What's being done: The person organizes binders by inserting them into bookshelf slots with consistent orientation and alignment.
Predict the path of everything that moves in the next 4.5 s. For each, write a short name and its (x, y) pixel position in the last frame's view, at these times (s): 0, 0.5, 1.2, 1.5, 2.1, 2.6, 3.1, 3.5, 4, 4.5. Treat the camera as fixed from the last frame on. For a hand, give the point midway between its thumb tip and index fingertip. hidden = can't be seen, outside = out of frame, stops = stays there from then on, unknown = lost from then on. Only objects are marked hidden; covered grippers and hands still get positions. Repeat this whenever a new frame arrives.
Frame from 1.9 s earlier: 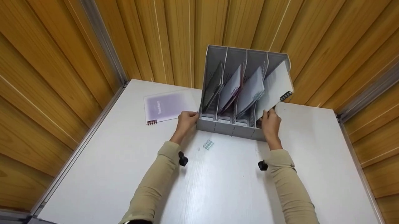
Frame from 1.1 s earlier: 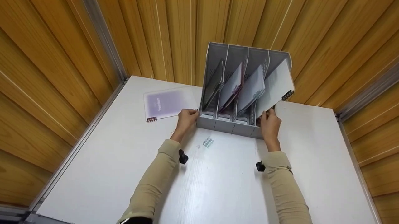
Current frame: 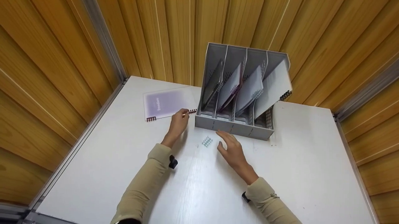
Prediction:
lilac notebook with red rings: (169, 103) (169, 103) (169, 103) (169, 103) (161, 111) (160, 113) (160, 111) (165, 110) (171, 102) (185, 95)
left hand: (192, 114) (156, 120) (155, 120) (155, 122) (144, 128) (139, 127) (139, 122) (147, 114) (167, 104) (188, 107)
right hand: (222, 139) (205, 144) (200, 143) (200, 143) (200, 143) (200, 142) (204, 139) (200, 137) (192, 129) (196, 124)

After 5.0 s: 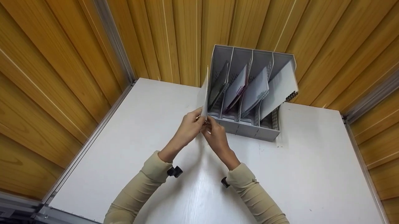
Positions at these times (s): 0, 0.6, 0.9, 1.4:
lilac notebook with red rings: (206, 96) (209, 100) (219, 99) (246, 102)
left hand: (211, 113) (229, 118) (222, 118) (210, 118)
right hand: (208, 124) (220, 128) (227, 124) (250, 126)

